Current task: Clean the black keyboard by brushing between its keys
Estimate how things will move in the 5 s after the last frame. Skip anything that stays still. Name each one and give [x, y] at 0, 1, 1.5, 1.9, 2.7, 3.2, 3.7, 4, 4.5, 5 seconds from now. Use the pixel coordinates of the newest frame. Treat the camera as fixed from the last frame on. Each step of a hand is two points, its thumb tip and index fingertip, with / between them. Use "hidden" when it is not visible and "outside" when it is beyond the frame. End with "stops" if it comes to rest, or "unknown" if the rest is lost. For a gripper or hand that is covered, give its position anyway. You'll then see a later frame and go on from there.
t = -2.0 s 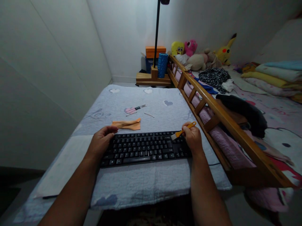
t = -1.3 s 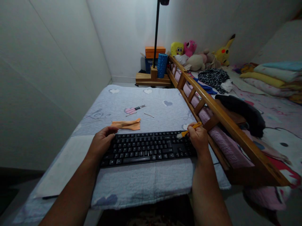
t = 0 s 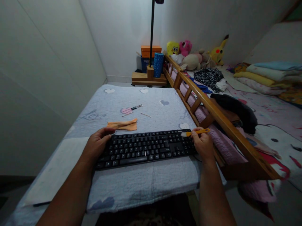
small orange-handled brush: [195, 132] [196, 134] [200, 144] [196, 138] [200, 140] [199, 137] [207, 139] [202, 138] [203, 136] [211, 147]
right hand: [193, 131]/[192, 134] [191, 132]/[190, 136] [194, 141]/[195, 147] [190, 136]/[189, 140] [195, 138]/[195, 143] [195, 135]/[193, 138] [202, 136]/[200, 141] [198, 136]/[196, 139] [199, 134]/[197, 136] [207, 143]/[207, 150]

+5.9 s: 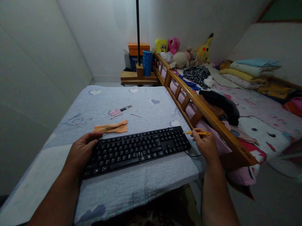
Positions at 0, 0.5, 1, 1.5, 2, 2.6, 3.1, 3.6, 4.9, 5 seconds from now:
small orange-handled brush: [198, 133] [200, 140] [194, 134] [190, 132] [196, 139] [196, 141] [188, 133] [191, 130] [187, 126] [190, 126]
right hand: [193, 131]/[192, 134] [198, 138]/[199, 145] [190, 132]/[189, 135] [186, 130]/[184, 132] [193, 135]/[192, 141] [194, 139]/[194, 145] [184, 130]/[183, 133] [188, 129]/[187, 132] [185, 124]/[184, 126] [188, 124]/[187, 127]

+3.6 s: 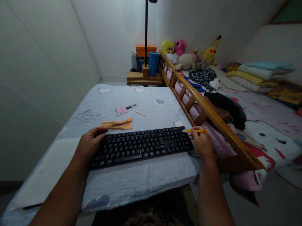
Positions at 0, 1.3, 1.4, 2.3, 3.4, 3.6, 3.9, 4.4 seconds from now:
right hand: [192, 129]/[190, 132] [189, 125]/[187, 127] [192, 125]/[190, 127] [193, 126]/[192, 129] [189, 128]/[189, 130] [195, 128]/[194, 129] [188, 129]/[188, 131] [197, 130]/[196, 132]

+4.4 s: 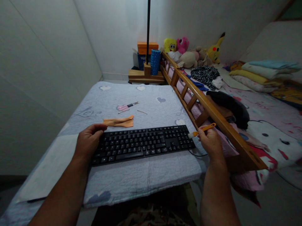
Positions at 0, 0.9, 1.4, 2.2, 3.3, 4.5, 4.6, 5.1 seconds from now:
small orange-handled brush: [202, 130] [198, 132] [202, 134] [200, 136] [202, 139] [200, 133] stops
right hand: [199, 129]/[197, 130] [193, 130]/[193, 132] [198, 132]/[198, 135] [195, 134]/[195, 137] [197, 137]/[197, 140] [196, 132]/[194, 132] stops

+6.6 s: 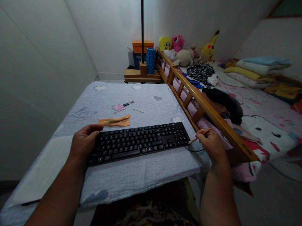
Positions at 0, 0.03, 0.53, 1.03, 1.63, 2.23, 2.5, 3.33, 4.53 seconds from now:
small orange-handled brush: [200, 136] [200, 137] [193, 128] [204, 131] [197, 130] [197, 135] [195, 130] [190, 131] [193, 130]
right hand: [198, 133]/[197, 137] [199, 133]/[197, 138] [191, 127]/[188, 128] [198, 129]/[196, 132] [194, 128]/[192, 131] [196, 133]/[194, 137] [191, 129]/[188, 131] [187, 130]/[186, 134] [189, 129]/[187, 131]

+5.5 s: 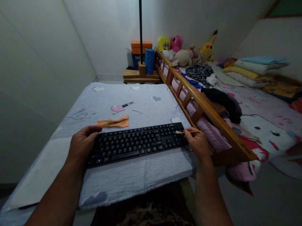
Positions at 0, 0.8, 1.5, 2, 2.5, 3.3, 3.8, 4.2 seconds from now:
small orange-handled brush: [188, 132] [183, 130] [186, 133] [189, 137] [181, 137] [187, 136] [185, 138] [177, 140]
right hand: [185, 130]/[183, 133] [180, 130]/[177, 129] [183, 131]/[181, 135] [187, 136]/[185, 140] [178, 137]/[176, 138] [184, 135]/[182, 138] [183, 137]/[182, 141] [174, 139]/[174, 144]

